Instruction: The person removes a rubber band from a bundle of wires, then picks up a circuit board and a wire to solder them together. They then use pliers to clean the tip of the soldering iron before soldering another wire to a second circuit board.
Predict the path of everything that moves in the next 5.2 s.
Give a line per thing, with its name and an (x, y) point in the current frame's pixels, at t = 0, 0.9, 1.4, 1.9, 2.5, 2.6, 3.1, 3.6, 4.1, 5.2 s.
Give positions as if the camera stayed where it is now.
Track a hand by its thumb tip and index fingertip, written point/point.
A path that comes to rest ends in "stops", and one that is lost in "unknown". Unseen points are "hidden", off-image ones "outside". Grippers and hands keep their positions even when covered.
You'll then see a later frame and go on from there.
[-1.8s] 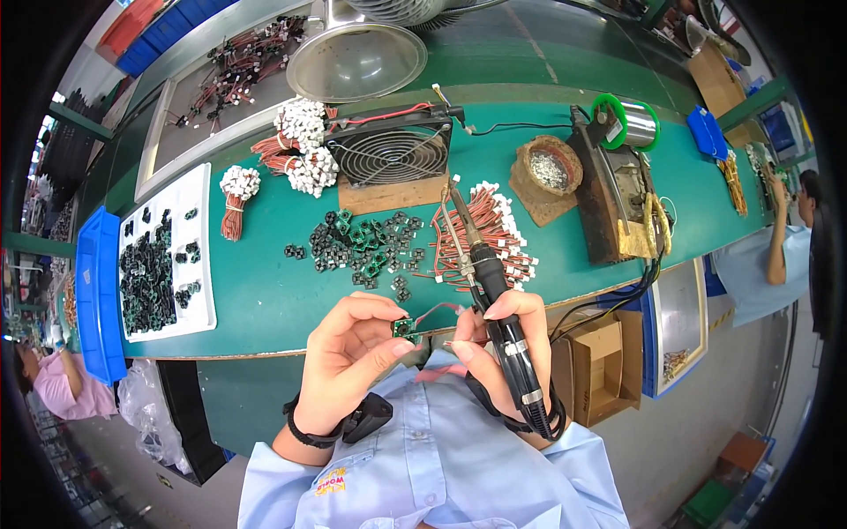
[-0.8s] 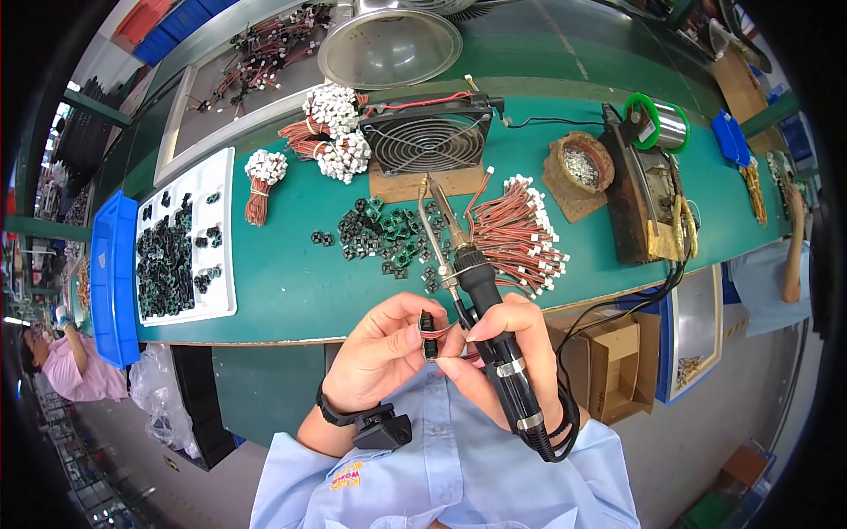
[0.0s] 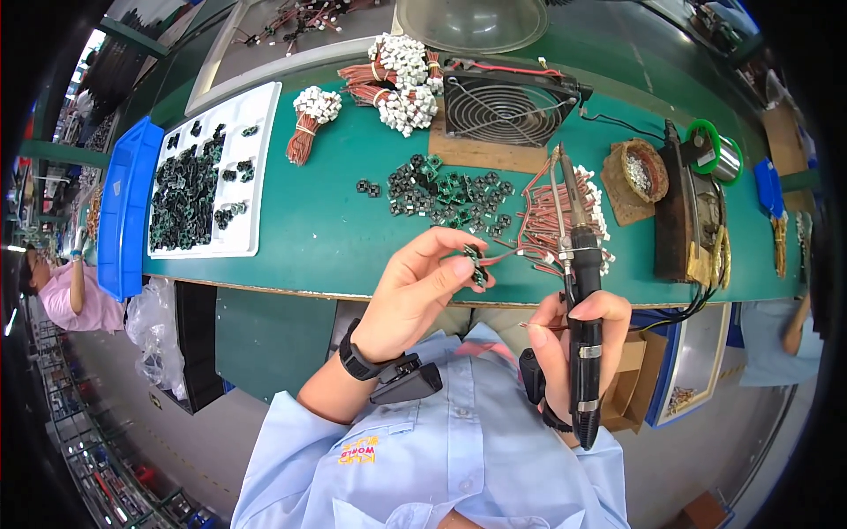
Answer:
black soldering iron with solder feed tube: (584, 280) (549, 283) stops
small green circuit board with attached lead: (475, 266) (476, 302) (479, 303) (482, 305) stops
red-black wire with white connector: (543, 327) (501, 334) (511, 334) (513, 333) (511, 337) (513, 337) (515, 337) (514, 337) (515, 334) (520, 333)
left hand: (462, 265)/(473, 245) (460, 302)/(484, 282) unknown
right hand: (527, 330)/(579, 303) (488, 336)/(534, 310) (490, 337)/(548, 313) (497, 339)/(541, 315) (491, 338)/(544, 319) (492, 338)/(544, 319) (495, 339)/(545, 317) (499, 336)/(540, 314) (495, 334)/(541, 317) (498, 334)/(549, 310)

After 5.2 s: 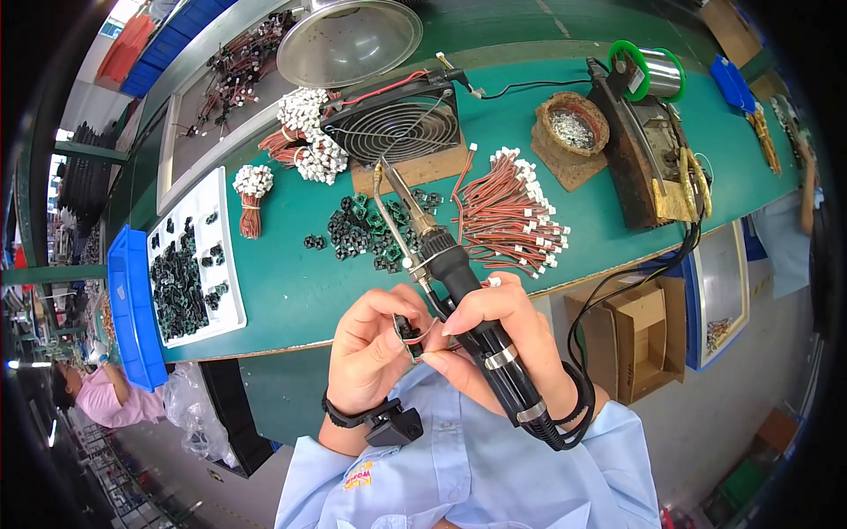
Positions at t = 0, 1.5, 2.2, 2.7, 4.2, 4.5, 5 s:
black soldering iron with solder feed tube: (464, 291) (499, 364) (498, 363) (500, 361) (604, 241) (531, 250) (521, 246)
small green circuit board with attached lead: (408, 336) (375, 280) (376, 283) (379, 282) (331, 295) (266, 296) (263, 289)
red-black wire with white connector: (442, 350) (420, 258) (419, 259) (421, 259) (387, 271) (291, 272) (275, 260)
left hand: (389, 339)/(407, 315) (378, 286)/(363, 284) (383, 288)/(365, 289) (386, 290)/(370, 289) (325, 302)/(326, 291) (267, 302)/(266, 291) (395, 307)/(392, 288)
right hand: (429, 354)/(458, 323) (494, 395)/(494, 361) (492, 395)/(496, 357) (496, 389)/(492, 361) (583, 244)/(593, 222) (519, 274)/(519, 269) (514, 276)/(506, 263)

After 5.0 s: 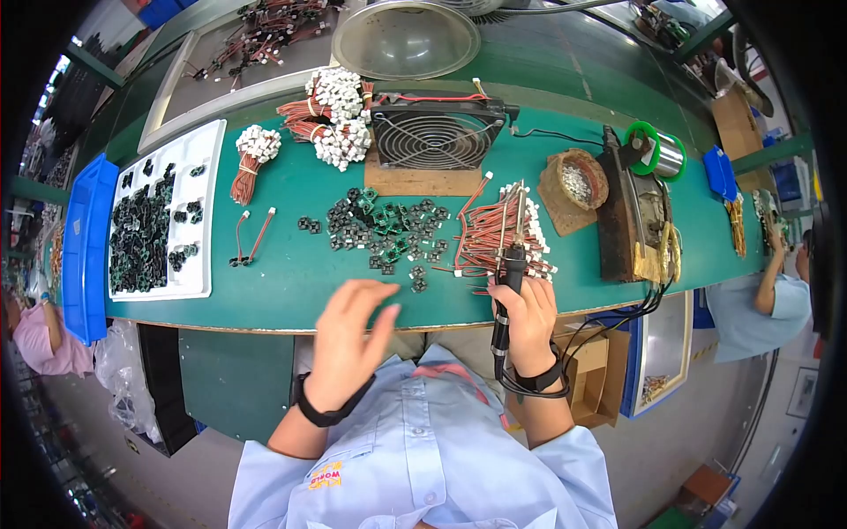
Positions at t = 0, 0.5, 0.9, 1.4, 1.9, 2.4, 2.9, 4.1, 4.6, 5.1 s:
black soldering iron with solder feed tube: (511, 275) (533, 297) (496, 288) (490, 288) (571, 279) (501, 309) (550, 296) (499, 306) stops
small green circuit board: (418, 279) (418, 279) (418, 279) (418, 279) (418, 279) (418, 279) (418, 278) (433, 358) (439, 357) (444, 356)
red-black wire with white connector: hidden (495, 294) (463, 309) (457, 311) (511, 316) (466, 345) (525, 322) (452, 365) (458, 363) (463, 360)
left hand: (383, 308)/(384, 290) (469, 299)/(474, 290) (452, 314)/(456, 307) (443, 316)/(446, 308) (414, 305)/(411, 288) (449, 349)/(456, 338) (424, 304)/(416, 294) (412, 356)/(443, 333) (419, 354)/(448, 329) (422, 354)/(449, 330)
right hand: (497, 301)/(495, 287) (503, 315)/(516, 307) (468, 316)/(480, 309) (455, 326)/(479, 307) (517, 300)/(557, 285) (471, 344)/(493, 335) (501, 326)/(537, 310) (440, 367)/(479, 352) (448, 361)/(492, 353) (449, 360)/(494, 350)

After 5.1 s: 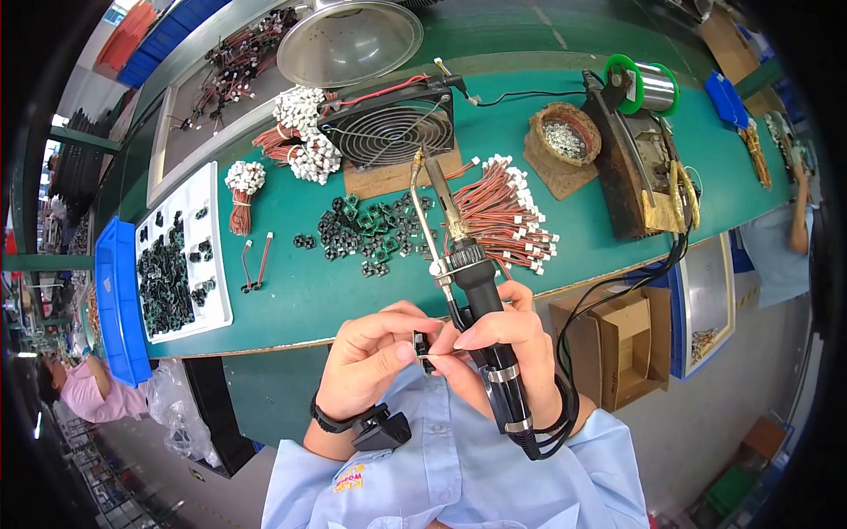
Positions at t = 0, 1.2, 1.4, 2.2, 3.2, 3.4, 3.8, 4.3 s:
black soldering iron with solder feed tube: (480, 288) (480, 295) (492, 282) (500, 382) (497, 377) (496, 378) (496, 381) (531, 364)
small green circuit board: (423, 352) (432, 357) (429, 350) (373, 307) (372, 307) (371, 307) (371, 308) (376, 315)
red-black wire with white connector: (443, 354) (453, 354) (460, 338) (426, 276) (426, 275) (425, 274) (423, 277) (432, 281)
left hand: (405, 352)/(433, 323) (418, 362)/(425, 340) (423, 355)/(420, 336) (396, 312)/(379, 308) stops
right hand: (436, 355)/(468, 341) (450, 354)/(468, 335) (448, 347)/(468, 321) (491, 412)/(499, 387) (488, 411)/(499, 376) (487, 412)/(497, 377) (488, 414)/(496, 384) (506, 405)/(522, 377)

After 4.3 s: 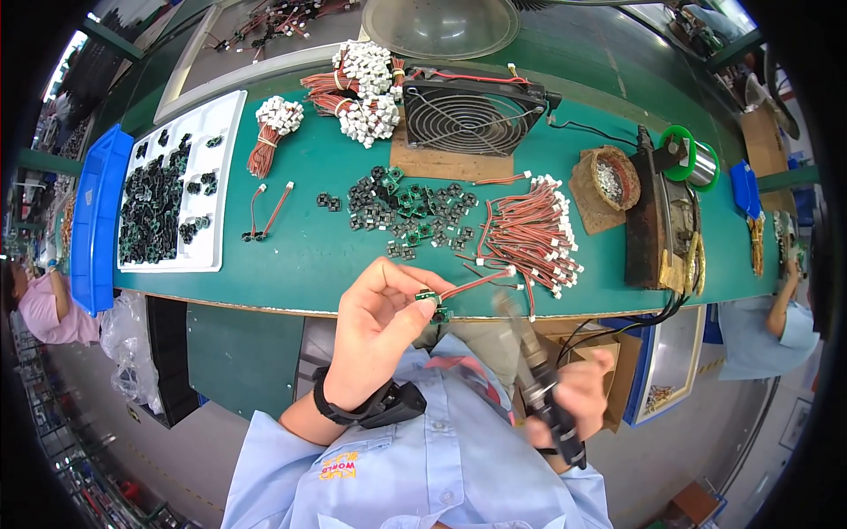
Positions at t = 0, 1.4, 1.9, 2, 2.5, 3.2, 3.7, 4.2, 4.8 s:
black soldering iron with solder feed tube: (543, 381) (571, 353) (600, 347) (622, 340) (641, 339) (581, 371) (599, 305) (628, 313) (613, 307)
small green circuit board: (431, 305) (404, 295) (423, 297) (452, 299) (553, 299) (403, 317) (294, 339) (502, 301) (494, 298)
red-black wire with white connector: (478, 282) (455, 268) (461, 266) (485, 268) (570, 273) (447, 294) (348, 356) (541, 278) (531, 278)
left hand: (428, 306)/(415, 297) (394, 292)/(393, 283) (410, 293)/(406, 284) (437, 294)/(433, 286) (546, 297)/(540, 287) (390, 309)/(388, 305) (277, 316)/(297, 314) (490, 296)/(483, 284) (487, 297)/(478, 286)
right hand: (507, 416)/(535, 392) (534, 379)/(577, 357) (573, 369)/(602, 338) (625, 374)/(628, 336) (654, 373)/(649, 339) (570, 409)/(594, 363) (578, 356)/(612, 315) (619, 350)/(636, 318) (601, 339)/(624, 310)

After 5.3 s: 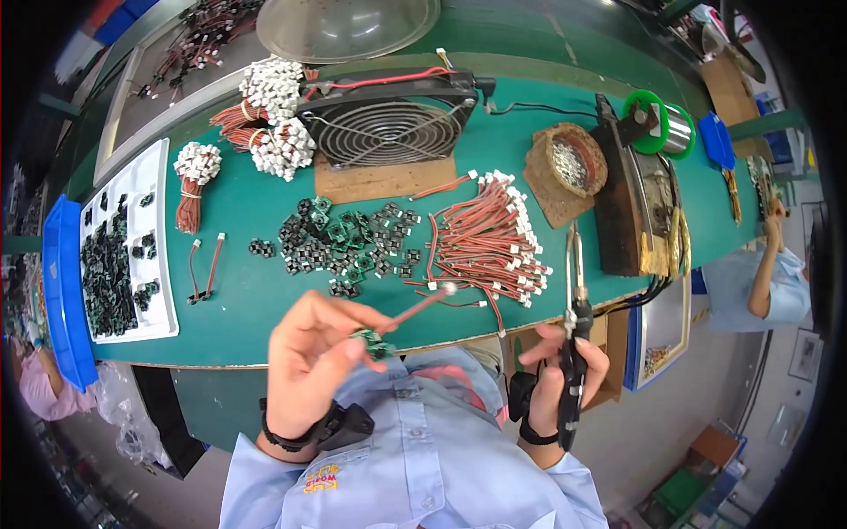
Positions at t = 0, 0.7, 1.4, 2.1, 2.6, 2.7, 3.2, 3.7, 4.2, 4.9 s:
black soldering iron with solder feed tube: (576, 337) (476, 297) (486, 295) (471, 290) (463, 326) (445, 340) (494, 316) (460, 324) (451, 333) (447, 332)
small green circuit board: (372, 344) (358, 364) (363, 360) (350, 375) (409, 382) (411, 382) (389, 353) (394, 365) (387, 371) (389, 372)
red-black wire with white connector: (417, 308) (385, 318) (378, 319) (381, 361) (410, 411) (412, 414) (421, 338) (417, 358) (407, 365) (404, 369)
red-black wire with white connector: hidden hidden (439, 299) (428, 300) (427, 368) (420, 371) (469, 373) (421, 389) (414, 400) (412, 399)
left hand: (359, 336)/(352, 330) (337, 358)/(331, 351) (346, 363)/(339, 348) (346, 374)/(345, 355) (401, 376)/(406, 364) (408, 378)/(412, 365) (384, 363)/(381, 331) (372, 362)/(391, 340) (364, 369)/(390, 348) (367, 370)/(391, 348)
right hand: (544, 371)/(572, 338) (450, 322)/(449, 312) (444, 315)/(457, 307) (446, 308)/(449, 306) (443, 380)/(442, 372) (443, 386)/(426, 386) (446, 377)/(488, 345) (418, 388)/(454, 359) (409, 398)/(445, 376) (407, 400)/(442, 374)

